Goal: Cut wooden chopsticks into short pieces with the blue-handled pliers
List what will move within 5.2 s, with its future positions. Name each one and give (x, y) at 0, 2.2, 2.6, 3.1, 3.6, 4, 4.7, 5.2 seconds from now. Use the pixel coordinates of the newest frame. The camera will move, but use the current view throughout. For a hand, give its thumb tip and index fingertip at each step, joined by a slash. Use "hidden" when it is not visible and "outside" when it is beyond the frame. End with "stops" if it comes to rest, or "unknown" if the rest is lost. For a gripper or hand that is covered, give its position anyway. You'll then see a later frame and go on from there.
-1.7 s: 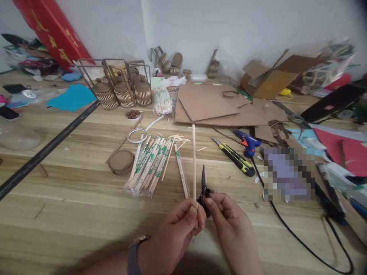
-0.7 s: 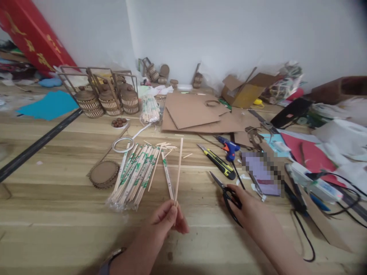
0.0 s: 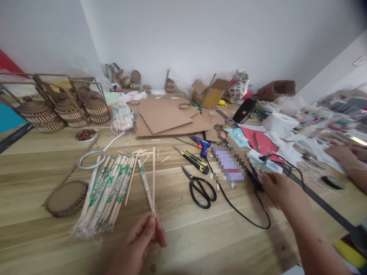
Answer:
blue-handled pliers: hidden (204, 182) (152, 196) (169, 218) (176, 219) (177, 203) (182, 197) (176, 206)
long bare wooden chopstick: (154, 183) (155, 182) (170, 178) (172, 190) (174, 202) (243, 222) (137, 179) (145, 184)
left hand: (157, 216)/(159, 234) (160, 223)/(165, 243) (163, 226)/(168, 247) unknown
right hand: (260, 173)/(259, 180) (221, 175)/(218, 182) (164, 202)/(159, 211) (172, 231)/(153, 223) (173, 230)/(164, 236) (174, 210)/(166, 201) (165, 211)/(170, 199) (156, 223)/(168, 204)

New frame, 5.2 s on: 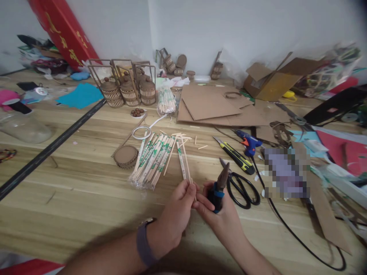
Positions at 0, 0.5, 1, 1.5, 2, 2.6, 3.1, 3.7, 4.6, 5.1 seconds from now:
blue-handled pliers: (218, 191) (223, 206) (218, 216) (214, 214) (214, 213) (214, 213) (214, 215) (214, 213) (214, 214) (230, 207)
long bare wooden chopstick: (186, 162) (194, 160) (199, 169) (210, 180) (211, 181) (213, 181) (217, 181) (212, 183) (215, 181) (203, 168)
left hand: (200, 178)/(200, 192) (197, 181)/(197, 194) (197, 191)/(198, 206) (204, 203)/(201, 220) (204, 203)/(205, 225) (205, 203)/(210, 227) (202, 204)/(210, 225) (200, 197)/(202, 215) (200, 197)/(204, 216) (189, 184)/(191, 199)
right hand: (192, 199)/(205, 188) (218, 227)/(208, 211) (231, 251)/(210, 229) (227, 250)/(202, 223) (227, 247)/(203, 223) (225, 243)/(202, 224) (218, 237)/(208, 228) (224, 244)/(203, 222) (219, 241)/(211, 231) (220, 212)/(217, 211)

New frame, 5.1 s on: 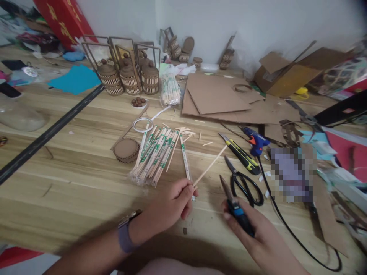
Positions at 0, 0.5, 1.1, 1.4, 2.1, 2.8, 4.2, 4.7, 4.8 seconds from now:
blue-handled pliers: (235, 209) (206, 185) (207, 187) (222, 192) (204, 202) (200, 198) (223, 219) (223, 218) (226, 217)
long bare wooden chopstick: (209, 167) (218, 182) (224, 184) (224, 185) (209, 195) (196, 178) (206, 194) (207, 192) (203, 187)
short wooden chopstick piece: hidden hidden hidden hidden hidden hidden (198, 201) (198, 200) (196, 194)
right hand: (224, 212)/(220, 210) (203, 187)/(204, 188) (203, 188)/(207, 192) (210, 192)/(209, 193) (201, 210)/(190, 173) (194, 201)/(195, 176) (225, 243)/(213, 230) (225, 241)/(215, 229) (224, 234)/(216, 225)

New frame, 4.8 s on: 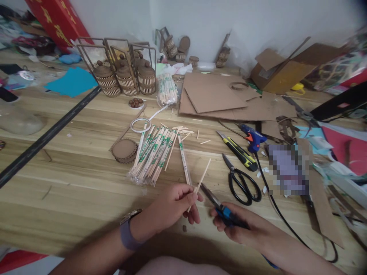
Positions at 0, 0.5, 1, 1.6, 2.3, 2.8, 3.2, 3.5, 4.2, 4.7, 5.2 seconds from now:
blue-handled pliers: (225, 213) (224, 207) (214, 207) (212, 207) (213, 210) stops
long bare wooden chopstick: (200, 184) (200, 185) (217, 198) stops
short wooden chopstick piece: (194, 192) (193, 188) (199, 194) (199, 197) (201, 199) stops
left hand: (201, 193)/(201, 204) (191, 191)/(191, 197) (199, 196)/(199, 204) (200, 198)/(199, 209) (201, 201)/(198, 213) (201, 197)/(199, 214) (201, 198)/(200, 214) (201, 199)/(197, 216) (207, 199)/(203, 215) (203, 201)/(197, 217) (202, 202)/(198, 217)
right hand: (223, 230)/(215, 222) (215, 216)/(212, 214) (209, 224)/(204, 217) (209, 226)/(202, 217) (208, 221)/(206, 224) (212, 226)/(203, 219) (212, 229)/(204, 224) (212, 227)/(206, 222) (210, 222)/(202, 215) (214, 230)/(203, 219) (213, 230)/(207, 223)

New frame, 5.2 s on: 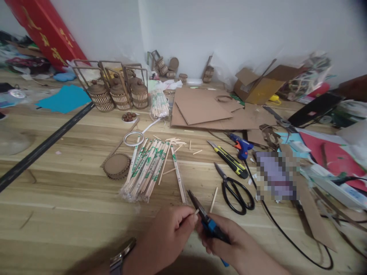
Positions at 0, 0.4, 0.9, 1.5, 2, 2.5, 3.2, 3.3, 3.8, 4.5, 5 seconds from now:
blue-handled pliers: (210, 225) (210, 225) (207, 227) (209, 231) (211, 228) (214, 218) (199, 217) (199, 218) (197, 209) (193, 231) (206, 223)
long bare wooden chopstick: (211, 209) (211, 209) (211, 209) (211, 209) (211, 209) (209, 216) (184, 228) (184, 229) (179, 188) stops
short wooden chopstick piece: (196, 212) (196, 213) (195, 214) (197, 218) (198, 218) (174, 184) hidden hidden hidden hidden hidden
left hand: (196, 215)/(193, 233) (200, 209)/(198, 229) (196, 216)/(196, 233) (197, 223)/(190, 242) (197, 220)/(192, 238) (178, 183)/(181, 193) (201, 214)/(195, 226) (202, 217)/(197, 230) (190, 197)/(187, 204) (189, 198)/(190, 203) (192, 200)/(192, 207)
right hand: (208, 246)/(202, 238) (209, 250)/(198, 236) (213, 256)/(200, 244) (207, 255)/(202, 249) (204, 242)/(206, 245) (217, 205)/(213, 212) (198, 207)/(199, 206) (198, 206)/(199, 205) (187, 217)/(189, 207) (192, 218)/(186, 223) (207, 241)/(196, 229)

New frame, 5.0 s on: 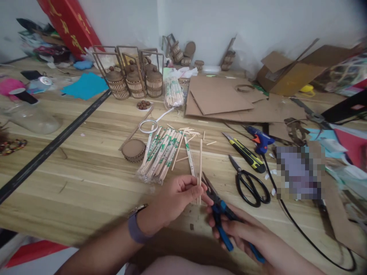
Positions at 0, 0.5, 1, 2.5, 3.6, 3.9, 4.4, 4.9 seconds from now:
blue-handled pliers: (220, 209) (225, 211) (219, 207) (218, 205) (219, 206) (226, 200) (233, 194) (211, 190)
long bare wooden chopstick: (201, 172) (208, 187) (208, 190) (210, 190) (212, 187) (199, 163) (212, 179) (218, 184)
left hand: (208, 186)/(207, 193) (211, 201)/(208, 212) (217, 204)/(211, 218) (210, 204)/(210, 214) (210, 198)/(208, 212) (197, 175)/(197, 188) (198, 192)/(198, 203) (196, 193)/(198, 196)
right hand: (221, 224)/(208, 213) (233, 232)/(221, 226) (227, 228)/(210, 221) (218, 220)/(212, 220) (216, 218)/(209, 214) (220, 208)/(217, 207) (227, 192)/(220, 183) (213, 193)/(207, 187)

